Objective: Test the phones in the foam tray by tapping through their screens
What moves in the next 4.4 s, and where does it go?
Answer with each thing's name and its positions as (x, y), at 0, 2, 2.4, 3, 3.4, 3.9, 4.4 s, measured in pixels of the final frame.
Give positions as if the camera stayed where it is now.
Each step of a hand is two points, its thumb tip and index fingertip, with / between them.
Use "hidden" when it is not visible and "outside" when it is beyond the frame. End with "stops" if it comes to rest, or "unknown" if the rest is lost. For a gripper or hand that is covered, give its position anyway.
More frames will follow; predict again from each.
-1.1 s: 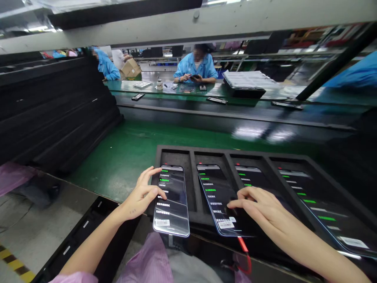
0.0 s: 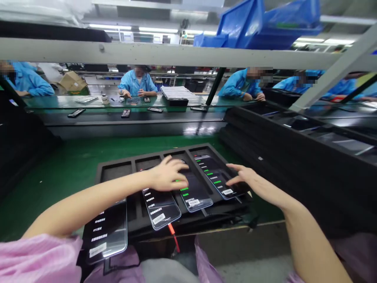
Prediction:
right hand: (239, 171)/(230, 181) (235, 181)/(219, 181) (244, 190)/(227, 187) (218, 202)/(202, 196) (173, 218)/(161, 214) (163, 214)/(154, 209) (172, 209)/(162, 206)

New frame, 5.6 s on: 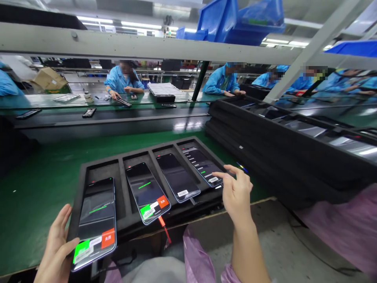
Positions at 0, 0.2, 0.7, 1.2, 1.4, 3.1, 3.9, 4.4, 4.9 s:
stack of black foam trays with four phones: (160, 189) (160, 189) (160, 189) (160, 189) (160, 189) (149, 174) (141, 151) stops
black pen with blue cap: hidden hidden hidden hidden hidden hidden (206, 157) (226, 168) (169, 207)
yellow label sheet: hidden hidden hidden hidden hidden (231, 172) (231, 172) (224, 169) (167, 209)
right hand: (226, 177)/(211, 175) (229, 179)/(213, 178) (232, 183)/(216, 181) (226, 181)/(210, 180) (228, 181)/(212, 180) (200, 204)/(226, 190) (206, 164)/(205, 163) (221, 170)/(224, 171) (169, 207)/(165, 205)

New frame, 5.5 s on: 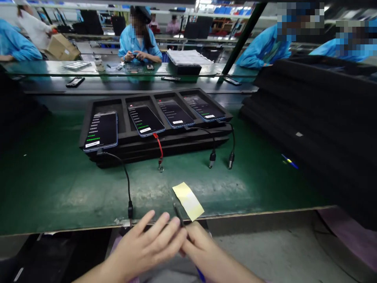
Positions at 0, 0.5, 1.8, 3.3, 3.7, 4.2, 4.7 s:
black pen with blue cap: (188, 238) (224, 260) (217, 184) stops
left hand: (168, 240)/(181, 233) (195, 238)/(190, 241) (193, 229)/(197, 199) (194, 226)/(198, 199) (194, 226)/(199, 199) (193, 225)/(198, 199) (192, 223)/(198, 199)
right hand: (169, 235)/(183, 258) (204, 251)/(184, 225) (191, 188)/(202, 193) stops

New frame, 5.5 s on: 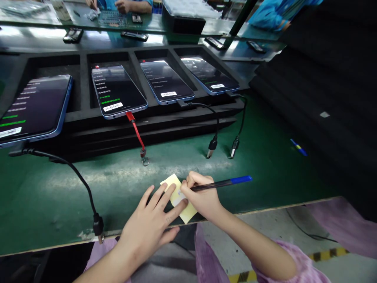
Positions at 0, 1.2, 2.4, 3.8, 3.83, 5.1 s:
black pen with blue cap: (218, 184) (219, 185) (238, 182) (223, 194) stops
right hand: (185, 183)/(198, 191) (185, 185)/(199, 191) (194, 173)/(203, 183) (184, 186)/(200, 196) stops

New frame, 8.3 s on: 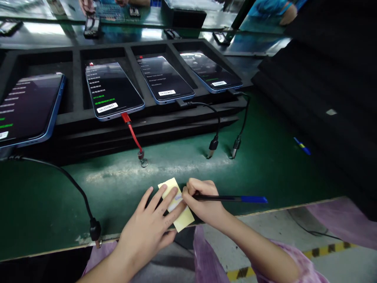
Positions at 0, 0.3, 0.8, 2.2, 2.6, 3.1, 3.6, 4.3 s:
black pen with blue cap: (224, 198) (227, 197) (225, 197) (248, 211) (230, 235) (219, 255) (211, 258) (215, 255)
yellow label sheet: (176, 204) (176, 204) (176, 204) (176, 204) (170, 208) (171, 219) (169, 221) (166, 220)
left hand: (178, 226)/(188, 201) (179, 225)/(188, 200) (179, 226)/(188, 201) (177, 229)/(188, 203) (169, 214)/(170, 191) (165, 211)/(170, 206) (166, 210)/(169, 211) (166, 209)/(168, 212)
right hand: (186, 190)/(202, 198) (186, 189)/(203, 198) (187, 190)/(202, 198) (202, 174)/(194, 182) (190, 199)/(186, 196) (182, 212)/(180, 209) (174, 213)/(172, 220) (170, 211)/(174, 217)

